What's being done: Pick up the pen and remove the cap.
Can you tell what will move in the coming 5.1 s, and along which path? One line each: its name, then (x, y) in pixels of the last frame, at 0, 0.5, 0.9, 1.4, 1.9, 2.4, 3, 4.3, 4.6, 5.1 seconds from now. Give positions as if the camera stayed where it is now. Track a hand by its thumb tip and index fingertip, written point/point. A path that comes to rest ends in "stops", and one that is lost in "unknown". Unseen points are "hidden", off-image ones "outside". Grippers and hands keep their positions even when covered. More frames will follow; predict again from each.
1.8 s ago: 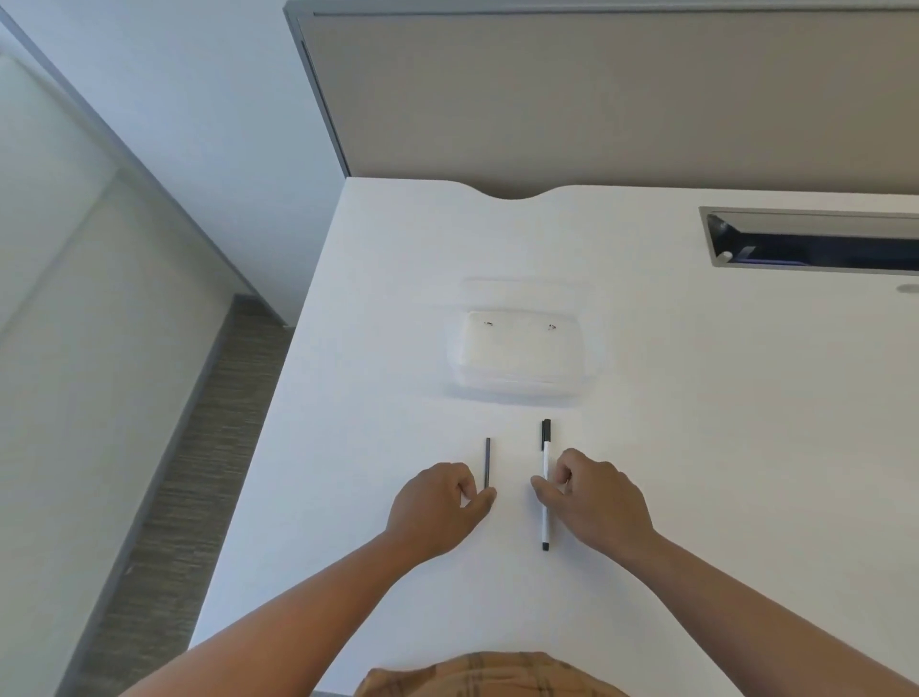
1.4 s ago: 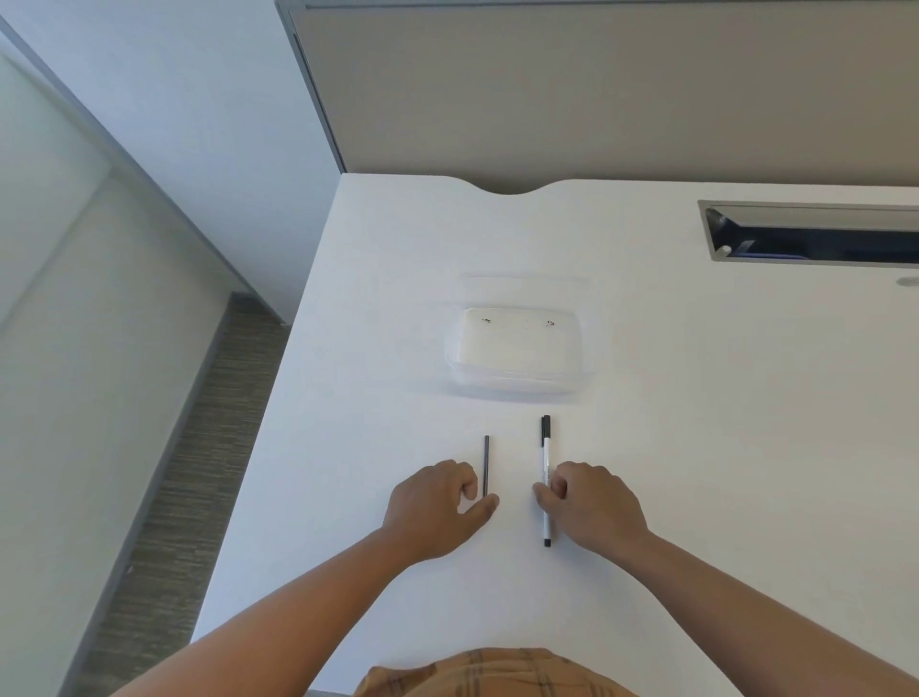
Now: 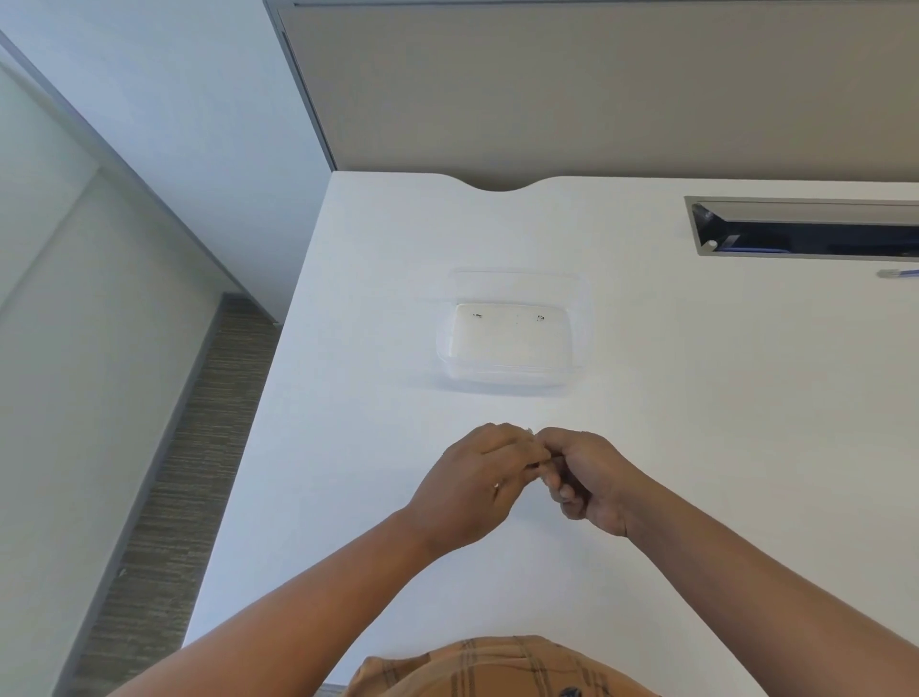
white pen with black cap: (546, 458) (506, 414) (510, 422) (517, 443) (554, 449) (556, 445) (557, 444) (566, 468) stops
left hand: (532, 460)/(543, 454) (487, 392)/(497, 385) (477, 405)/(492, 399) (480, 435)/(496, 433) (488, 446)/(498, 447) (477, 449)/(469, 468) (486, 444)/(484, 474) (493, 461)/(469, 473) (491, 463)/(464, 477) (489, 456)/(469, 468)
right hand: (536, 450)/(545, 465) (507, 425)/(506, 412) (505, 423)/(495, 431) (500, 438)/(507, 458) (498, 442)/(527, 469) (497, 442)/(520, 462) (500, 444)/(505, 470) (509, 460)/(523, 482) (517, 471)/(520, 486) (503, 454)/(516, 474)

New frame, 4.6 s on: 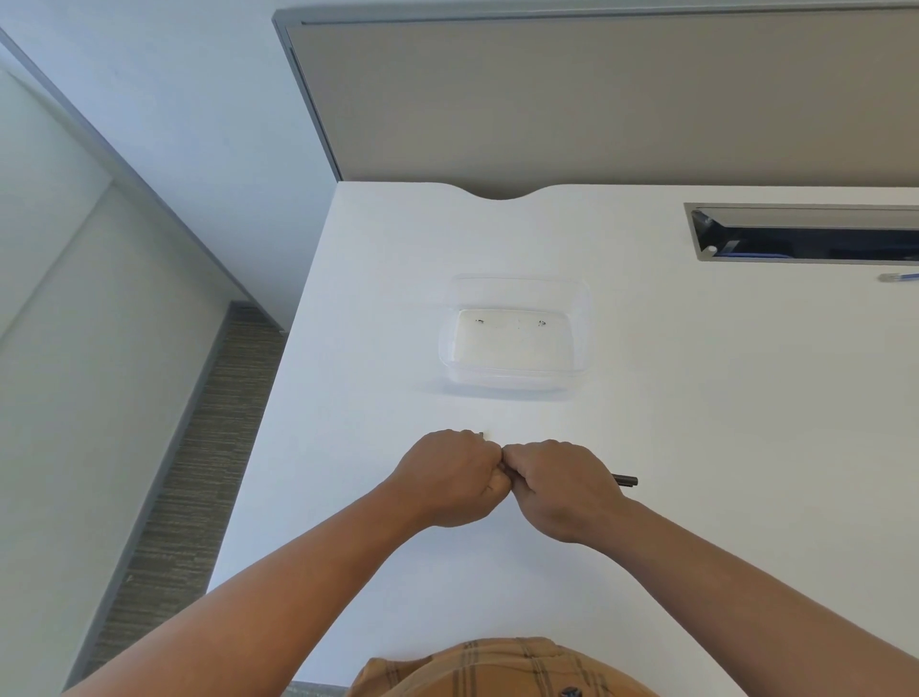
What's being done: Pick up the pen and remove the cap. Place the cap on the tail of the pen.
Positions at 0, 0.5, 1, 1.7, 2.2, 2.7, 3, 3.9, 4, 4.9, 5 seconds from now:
white pen with black cap: (566, 473) (566, 467) (559, 463) (516, 424) (482, 426) (462, 427) (459, 428) (460, 432) stops
short black pen end plug: hidden hidden hidden (489, 382) (519, 396) (533, 431) (532, 433) (531, 440) (531, 440) (532, 445) hidden
left hand: (493, 465)/(466, 479) (491, 458)/(471, 470) (498, 434)/(486, 456) (511, 392)/(510, 398) (504, 408)/(519, 404) (508, 428)/(516, 415) (506, 432)/(512, 420) (506, 436)/(512, 426) (506, 436)/(510, 426) (507, 439)/(508, 433) (508, 440)/(509, 434)
right hand: (518, 473)/(521, 487) (505, 457)/(518, 476) (508, 443)/(511, 462) (514, 432)/(517, 449) (536, 424)/(530, 433) (534, 408)/(534, 455) (529, 431)/(531, 449) (527, 427)/(530, 461) (528, 432)/(532, 456) (528, 426)/(529, 466) (529, 432)/(530, 464)

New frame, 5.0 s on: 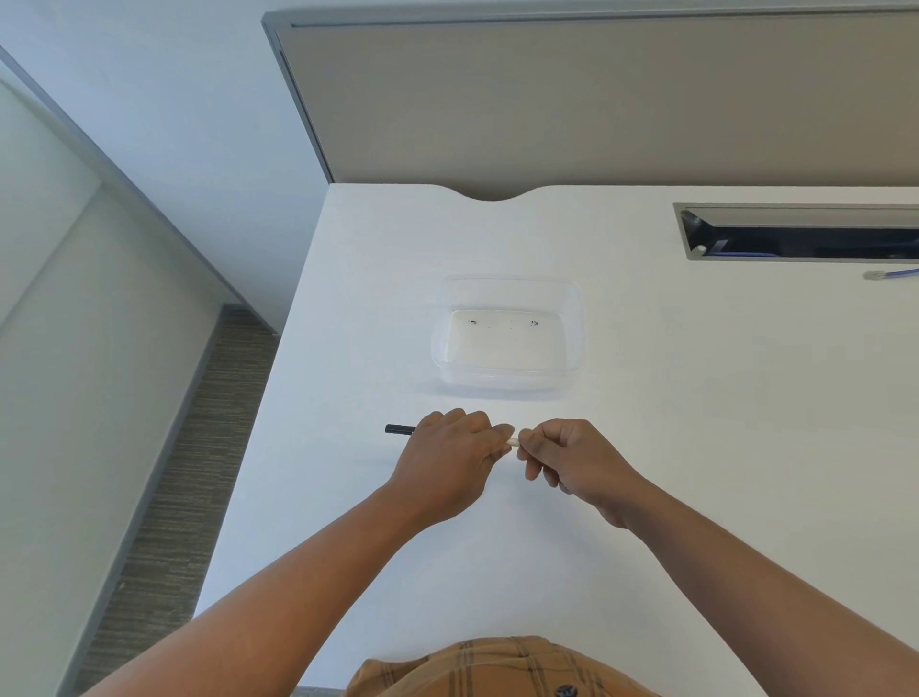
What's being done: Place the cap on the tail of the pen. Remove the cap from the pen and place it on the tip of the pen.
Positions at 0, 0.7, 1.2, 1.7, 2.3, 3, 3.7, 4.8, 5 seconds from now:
white pen with black cap: (454, 435) (453, 434) (452, 437) (449, 434) (445, 440) (441, 444) stops
short black pen end plug: hidden hidden hidden hidden (523, 446) (553, 447) (554, 452) (546, 454) (547, 458)
left hand: (501, 439)/(502, 434) (502, 439)/(506, 438) (505, 440)/(507, 450) (505, 434)/(496, 449) (499, 440)/(494, 447) (494, 444)/(493, 448) (483, 445)/(494, 437) stops
right hand: (522, 431)/(523, 463) (518, 436)/(521, 465) (521, 443)/(526, 466) (521, 437)/(522, 461) (522, 449)/(520, 456) (561, 452)/(556, 457) (557, 459)/(573, 472) (550, 458)/(569, 471) (550, 455)/(569, 470)

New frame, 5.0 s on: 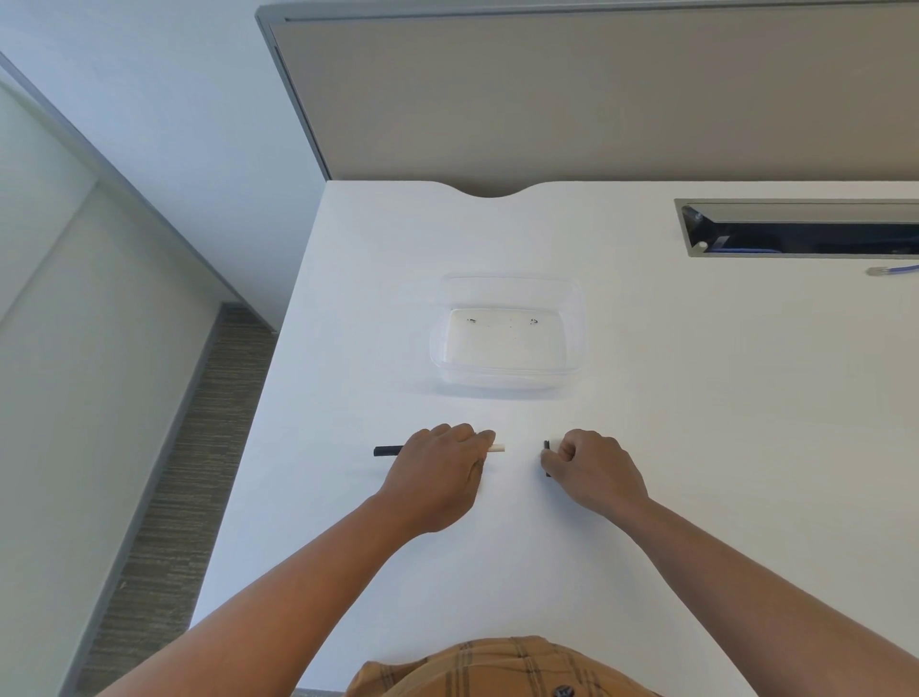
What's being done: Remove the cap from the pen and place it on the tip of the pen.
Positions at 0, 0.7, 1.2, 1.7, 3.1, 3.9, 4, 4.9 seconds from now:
white pen with black cap: (439, 450) (455, 439) (465, 410) (499, 403) (521, 431) stops
left hand: (477, 450)/(489, 440) (479, 437)/(488, 388) (464, 398)/(465, 401) (488, 396)/(485, 402) (461, 487)/(459, 418) (460, 487)/(459, 417) (460, 487)/(459, 417) (480, 474)/(473, 423)
right hand: (550, 455)/(569, 470) (507, 440)/(503, 449) (509, 444)/(507, 455) (506, 426)/(506, 426) (506, 435)/(520, 454) (518, 423)/(527, 446) stops

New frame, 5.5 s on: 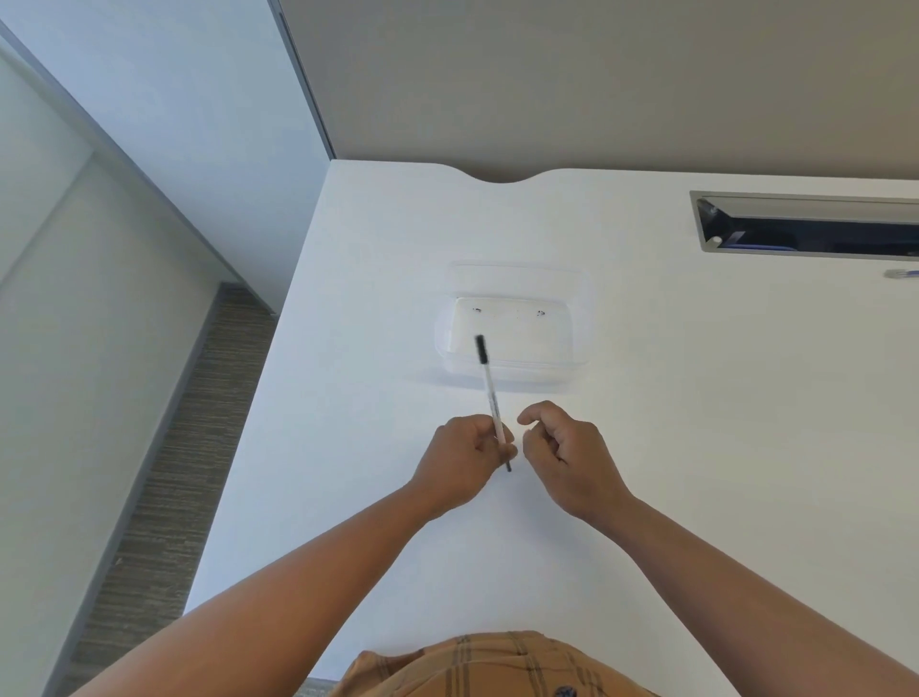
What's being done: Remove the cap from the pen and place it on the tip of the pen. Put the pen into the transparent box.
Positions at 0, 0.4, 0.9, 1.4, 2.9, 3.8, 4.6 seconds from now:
white pen with black cap: (492, 398) (461, 390) (462, 411) (444, 435) stops
thin dark pen refill: (508, 466) (517, 457) (527, 446) (521, 446) (501, 343) (504, 356) hidden
left hand: (509, 446)/(509, 448) (509, 438)/(511, 442) (491, 452)/(490, 420) (467, 441)/(473, 437) (436, 428)/(450, 409) (436, 431)/(451, 404) (437, 432)/(452, 414)
right hand: (528, 439)/(522, 433) (502, 448)/(506, 445) (516, 440)/(521, 449) (516, 452)/(514, 441) (523, 344)/(508, 346) (523, 357)/(514, 352) (513, 359)/(507, 363)

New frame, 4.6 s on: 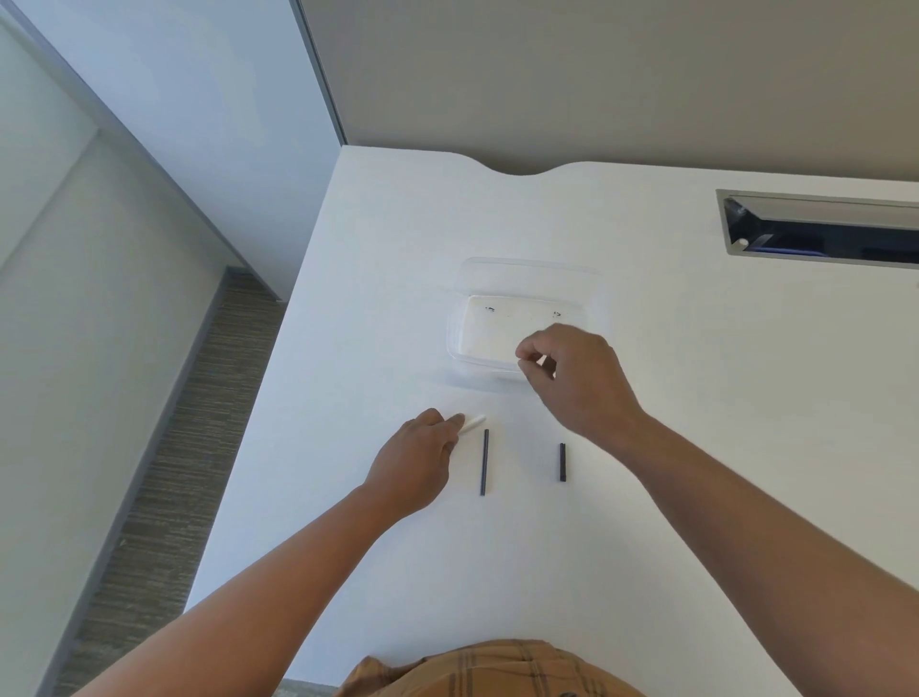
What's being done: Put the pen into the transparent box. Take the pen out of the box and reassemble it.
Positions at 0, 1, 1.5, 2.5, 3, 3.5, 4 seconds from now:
white pen with black cap: (448, 437) (443, 457) (448, 448) (456, 439) stops
thin dark pen refill: (484, 463) (485, 461) (499, 441) (526, 385) (523, 385) (494, 400) (496, 405)
left hand: (446, 436)/(462, 418) (454, 451)/(466, 452) (459, 438)/(470, 437) (468, 434)/(480, 428) stops
right hand: (529, 366)/(522, 369) (481, 462)/(504, 472) (505, 450)/(514, 467) (524, 400)/(522, 407) (520, 401)/(518, 410) (524, 411)/(516, 401) (556, 452)/(574, 444)

